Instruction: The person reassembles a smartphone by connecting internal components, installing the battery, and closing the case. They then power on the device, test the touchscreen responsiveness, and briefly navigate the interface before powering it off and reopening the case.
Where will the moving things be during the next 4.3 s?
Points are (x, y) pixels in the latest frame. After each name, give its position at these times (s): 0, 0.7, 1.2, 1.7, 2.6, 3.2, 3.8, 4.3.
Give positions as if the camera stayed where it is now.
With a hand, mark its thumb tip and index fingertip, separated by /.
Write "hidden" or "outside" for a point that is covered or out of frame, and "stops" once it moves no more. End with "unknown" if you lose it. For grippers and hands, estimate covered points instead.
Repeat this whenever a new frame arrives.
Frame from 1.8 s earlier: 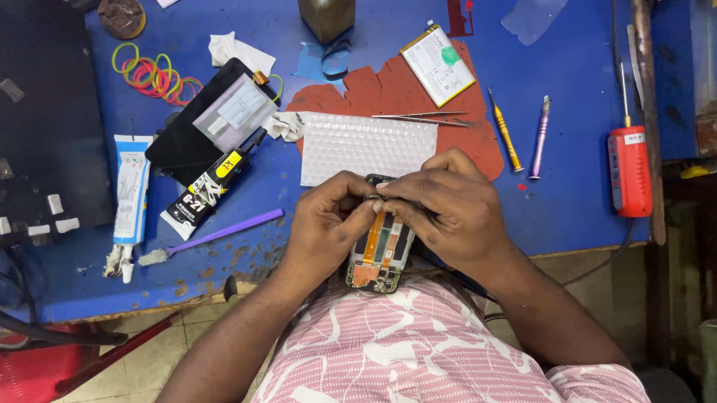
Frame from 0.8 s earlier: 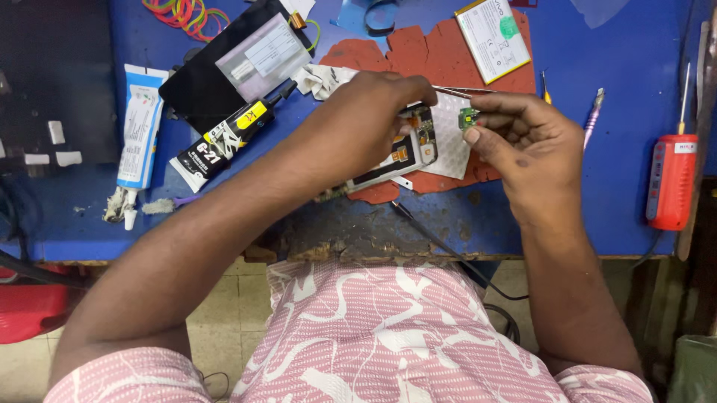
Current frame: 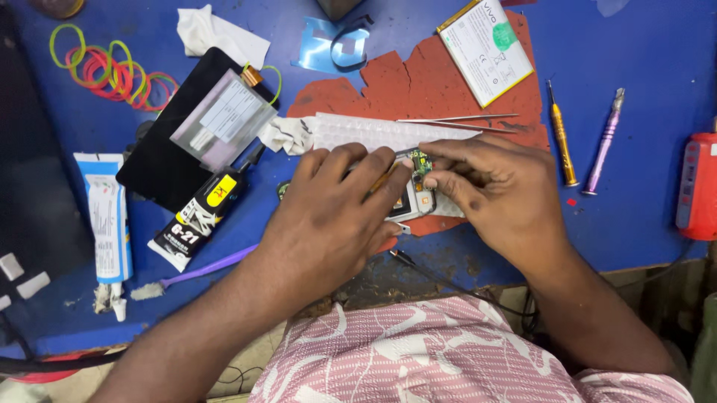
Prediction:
left hand: (394, 242)/(406, 170) (396, 243)/(409, 168) (398, 243)/(411, 164) (399, 242)/(412, 167) (396, 235)/(413, 164) (401, 251)/(418, 177) (393, 248)/(417, 169) (394, 249)/(421, 177)

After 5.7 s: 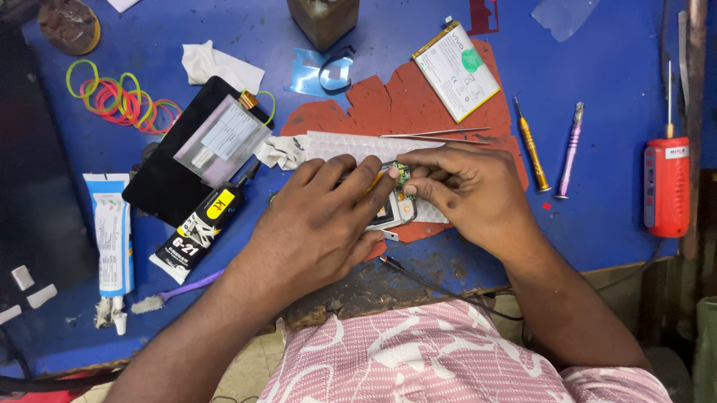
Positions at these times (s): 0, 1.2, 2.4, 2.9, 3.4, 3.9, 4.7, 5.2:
Vivo smartphone: (353, 201) (354, 221) (360, 204) (368, 207) (353, 212) stops
small green circuit board: (400, 175) (431, 192) stops
white phone battery: (457, 72) (447, 86) (379, 199) (379, 205) (370, 214) (371, 214) (379, 209) (361, 218)
left hand: (377, 246)/(390, 177) (333, 255)/(334, 194) (325, 240)/(333, 176) (324, 237)/(327, 177) (318, 245)/(320, 178) (317, 241)/(321, 179) stops
right hand: (412, 182)/(404, 156) (439, 128)/(462, 81) (403, 229)/(383, 198) (482, 165)/(469, 164) (379, 195)/(352, 182) (380, 199)/(345, 183) (388, 178)/(355, 172) (376, 213)/(344, 185)

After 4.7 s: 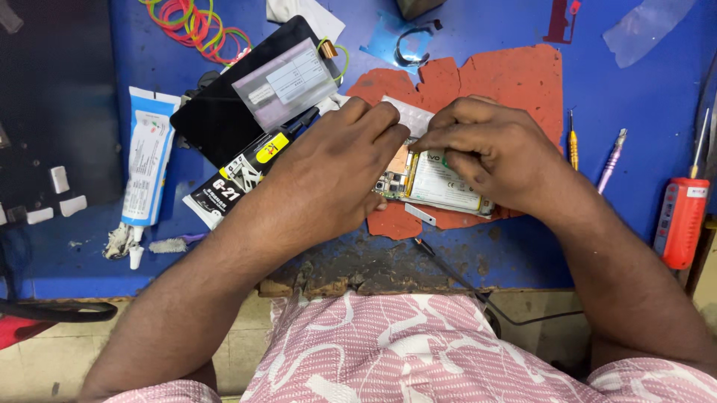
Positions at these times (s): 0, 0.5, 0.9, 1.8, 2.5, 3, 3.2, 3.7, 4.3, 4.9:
Vivo smartphone: (423, 177) (420, 173) (419, 174) (420, 178) (418, 175) (423, 171) (422, 169) (440, 170) (477, 159) (398, 149)
white phone battery: (444, 181) (431, 183) (435, 185) (438, 186) (430, 186) (438, 177) (435, 174) (455, 171) (491, 168) hidden
left hand: (372, 198)/(402, 135) (375, 201)/(401, 135) (373, 200)/(400, 136) (372, 195)/(398, 135) (371, 196)/(402, 135) (381, 200)/(407, 127) (379, 202)/(405, 129) (382, 200)/(408, 124) (442, 204)/(445, 54) (421, 180)/(376, 95)
right hand: (451, 157)/(424, 142) (439, 184)/(415, 151) (445, 170)/(418, 151) (442, 169)/(418, 154) (443, 187)/(420, 159) (455, 176)/(424, 151) (447, 169)/(418, 144) (519, 185)/(541, 135) (475, 216)/(495, 156) (427, 221)/(428, 165)

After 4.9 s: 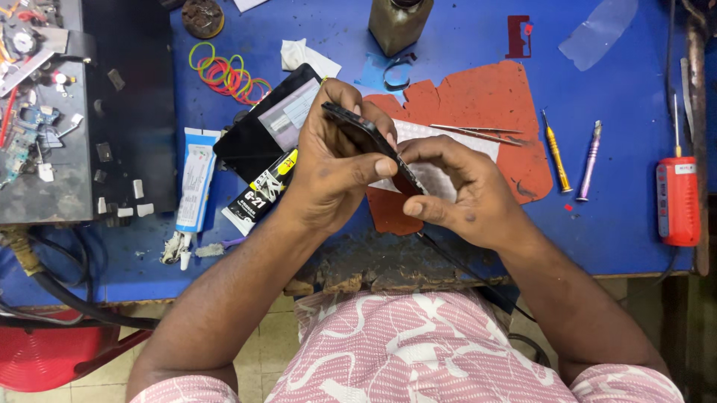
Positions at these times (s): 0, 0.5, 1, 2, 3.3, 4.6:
left hand: (391, 164)/(353, 109) (396, 173)/(359, 120) (396, 170)/(362, 121) (401, 165)/(368, 118) stops
right hand: (409, 205)/(405, 162) (426, 182)/(421, 175) (423, 182)/(421, 178) (424, 181)/(423, 177) stops

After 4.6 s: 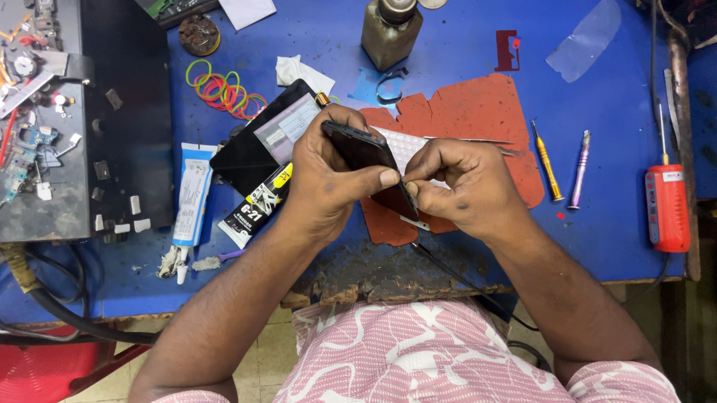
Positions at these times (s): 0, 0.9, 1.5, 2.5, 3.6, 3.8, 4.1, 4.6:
Vivo smartphone: (371, 166) (361, 160) (389, 118) (366, 104) stops
black charging cable: (456, 276) (456, 276) (456, 276) (440, 199) (423, 170) stops
left hand: (393, 176)/(361, 132) (374, 160)/(342, 119) (406, 172)/(403, 140) (384, 138)/(383, 122) (387, 146)/(380, 123) (390, 146)/(380, 121) (396, 147)/(384, 120) (397, 148)/(384, 120)
right hand: (417, 188)/(419, 186) (407, 190)/(405, 168) (428, 158)/(421, 137) (444, 208)/(442, 198) (433, 178)/(430, 171) stops

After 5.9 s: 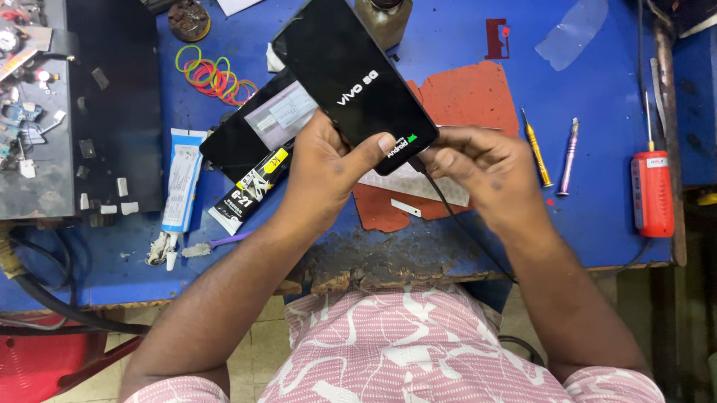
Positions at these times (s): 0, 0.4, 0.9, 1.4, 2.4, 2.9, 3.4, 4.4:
Vivo smartphone: (355, 87) (391, 100) (511, 13) (530, 24) (508, 24) (458, 22) outside outside
black display panel with orange flex cable: (254, 128) (254, 128) (254, 128) (224, 115) (152, 153) (172, 270) (152, 259) (234, 325)
black charging cable: (450, 213) (438, 242) (456, 208) (461, 218) (458, 218) (454, 201) (464, 189) (464, 194)
bubble wrap sheet: (417, 181) (417, 181) (390, 182) (381, 186) stops
left hand: (385, 140)/(374, 112) (405, 164)/(395, 109) (375, 201)/(390, 138) (219, 145)/(201, 96) (67, 233)/(129, 164) (210, 344)/(83, 295) (203, 298)/(52, 317) (254, 350)/(200, 344)
right hand: (438, 156)/(431, 138) (418, 169)/(415, 130) (492, 100)/(499, 52) (502, 114)/(524, 75) (486, 110)/(503, 76) (462, 98)/(469, 65) (473, 77)/(485, 50) (474, 85)/(485, 55)

